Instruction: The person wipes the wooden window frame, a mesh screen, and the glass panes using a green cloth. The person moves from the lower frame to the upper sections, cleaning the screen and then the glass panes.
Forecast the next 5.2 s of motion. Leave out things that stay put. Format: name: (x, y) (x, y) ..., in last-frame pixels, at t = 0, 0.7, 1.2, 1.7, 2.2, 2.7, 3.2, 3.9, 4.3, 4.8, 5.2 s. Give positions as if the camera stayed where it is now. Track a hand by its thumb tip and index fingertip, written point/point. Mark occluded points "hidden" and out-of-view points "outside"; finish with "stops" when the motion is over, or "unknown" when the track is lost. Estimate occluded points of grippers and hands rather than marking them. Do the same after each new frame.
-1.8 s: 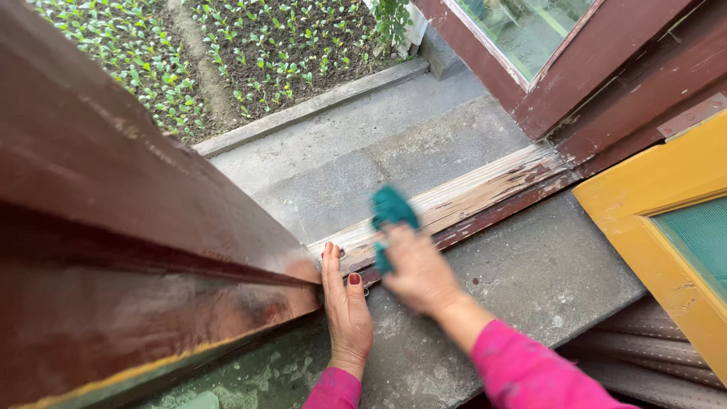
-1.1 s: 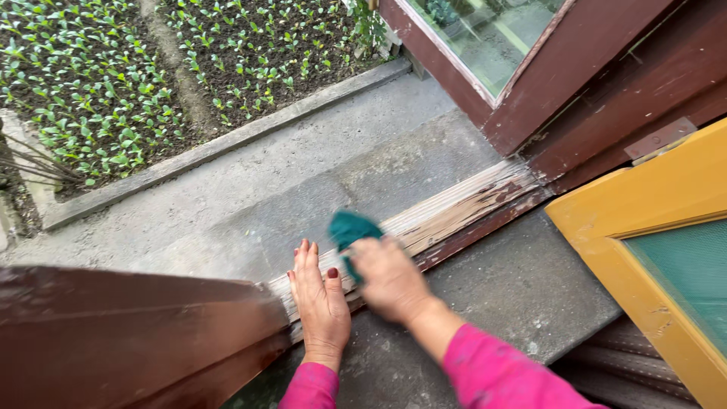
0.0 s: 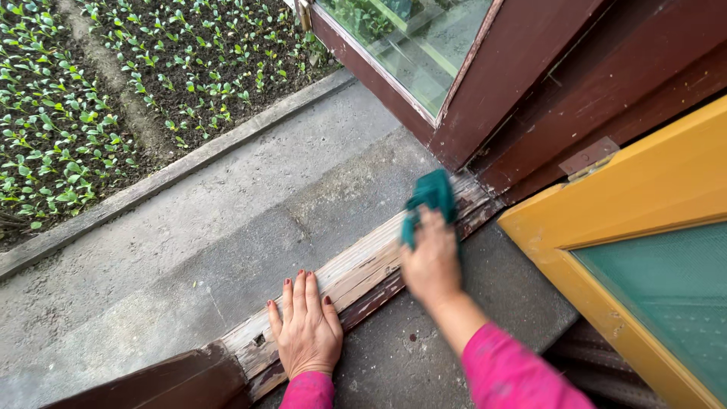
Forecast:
green cloth: (431, 201) (445, 251) (483, 210) (473, 221) (374, 255) (357, 245) (407, 199) (275, 290) (329, 243) (255, 318) (382, 275)
left hand: (325, 300)/(306, 272) (331, 295)/(312, 266) (332, 290)/(315, 264) (335, 289)/(317, 264) (329, 292)/(312, 265) (324, 297)/(307, 268) (315, 302)/(297, 274) (208, 382)/(200, 344) (185, 408)/(200, 360) (253, 382)/(253, 350) (447, 336)/(363, 262)
right hand: (404, 241)/(424, 212) (394, 265)/(434, 250) (458, 214)/(488, 202) (435, 234)/(466, 216) (362, 300)/(352, 268) (340, 287)/(340, 266) (393, 236)/(394, 234) (264, 326)/(257, 308) (331, 271)/(326, 260) (269, 348)/(261, 319) (402, 268)/(377, 256)

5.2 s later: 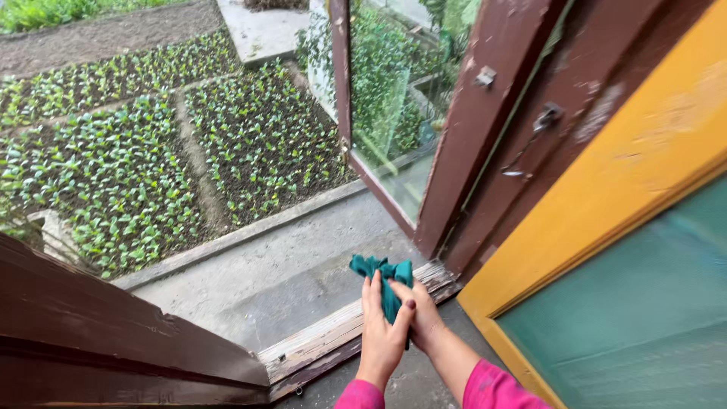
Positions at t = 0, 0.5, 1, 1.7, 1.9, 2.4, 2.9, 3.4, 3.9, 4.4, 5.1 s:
green cloth: (384, 279) (483, 191) outside outside outside outside outside outside outside outside outside
left hand: (411, 303)/(376, 273) (502, 219)/(464, 170) outside outside outside outside (717, 7)/outside (699, 41)/outside outside outside (650, 62)/outside
right hand: (394, 279)/(382, 274) (509, 190)/(485, 193) outside outside outside outside outside outside outside outside outside

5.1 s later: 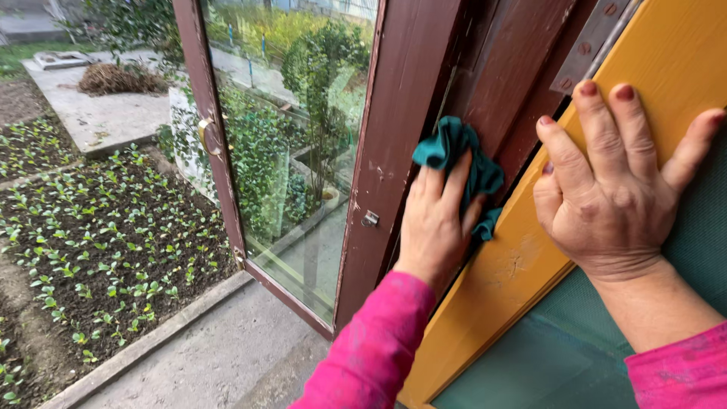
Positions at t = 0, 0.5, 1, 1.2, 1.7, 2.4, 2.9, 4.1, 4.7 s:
green cloth: (459, 161) (423, 264) (394, 312) (382, 327) (369, 331) (379, 350) (424, 313) (556, 144) (602, 80)
left hand: (479, 204)/(466, 160) (439, 284)/(414, 245) (408, 327)/(382, 294) (397, 340)/(371, 309) (385, 346)/(366, 318) (374, 356)/(393, 341) (381, 341)/(384, 325) (494, 201)/(481, 172) (534, 164)/(503, 131)
right hand: (556, 162)/(544, 132) (573, 162)/(559, 121) (465, 269)/(465, 227) (429, 304)/(419, 270) (418, 299)/(420, 270) (383, 392)/(373, 345) (418, 345)/(410, 312) (512, 206)/(518, 181) (565, 147)/(563, 110)

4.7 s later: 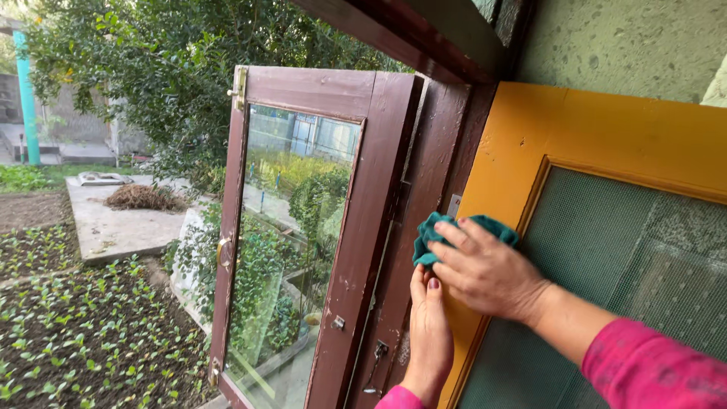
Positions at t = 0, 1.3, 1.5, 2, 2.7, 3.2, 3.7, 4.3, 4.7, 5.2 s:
green cloth: (457, 236) (452, 246) (489, 138) (443, 249) (430, 263) (412, 344) (421, 301) (427, 308) (405, 374) (394, 403)
left hand: (433, 280)/(423, 260) (429, 299)/(426, 278) (424, 306)/(422, 288) (410, 328)/(412, 314) (395, 353)/(401, 338) (381, 372)/(386, 356) (376, 383)/(380, 367) (371, 398)/(376, 381) outside/(365, 395) outside
right hand: (444, 271)/(441, 250) (435, 281)/(437, 265) (469, 173)/(475, 168) (429, 280)/(436, 271) (423, 296)/(432, 287) (398, 387)/(395, 361) (404, 338)/(404, 321) (406, 339)/(413, 333) (396, 408)/(400, 398) outside

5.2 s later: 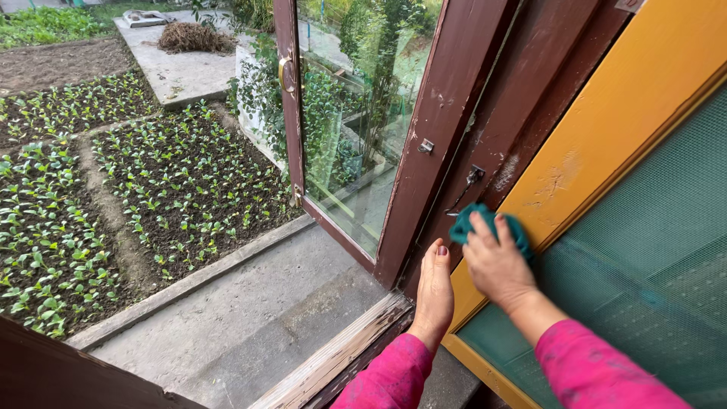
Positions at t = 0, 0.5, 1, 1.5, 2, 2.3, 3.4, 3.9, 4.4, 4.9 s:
green cloth: (486, 229) (512, 191) (438, 296) (426, 330) (500, 200) (655, 41) hidden hidden outside outside
left hand: (438, 250)/(439, 240) (430, 270)/(431, 261) (404, 310)/(404, 301) (404, 331)/(405, 320) (469, 249)/(467, 227) (559, 209)/(546, 177) outside outside outside outside
right hand: (468, 257)/(473, 248) (482, 216)/(491, 211) (426, 319)/(430, 305) (426, 357)/(421, 340) (490, 235)/(486, 221) (626, 105)/(617, 77) outside unknown

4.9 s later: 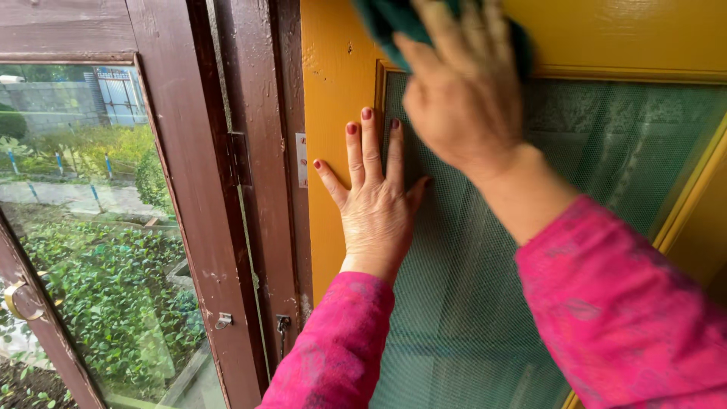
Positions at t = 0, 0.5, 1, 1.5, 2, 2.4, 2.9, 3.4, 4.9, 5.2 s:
green cloth: (437, 28) (508, 36) (701, 30) outside outside outside outside outside outside (720, 263)
left hand: (424, 182)/(394, 124) (429, 180)/(400, 121) (441, 176)/(412, 113) (534, 182)/(526, 110) (703, 208)/(726, 123) (726, 244)/outside (712, 259)/outside (694, 269)/(724, 183) (678, 321)/(716, 234) (664, 327)/(700, 248)
right hand: (425, 75)/(413, 37) (468, 75)/(471, 21) (645, 65)/outside outside outside outside outside outside outside (681, 304)/(681, 268)

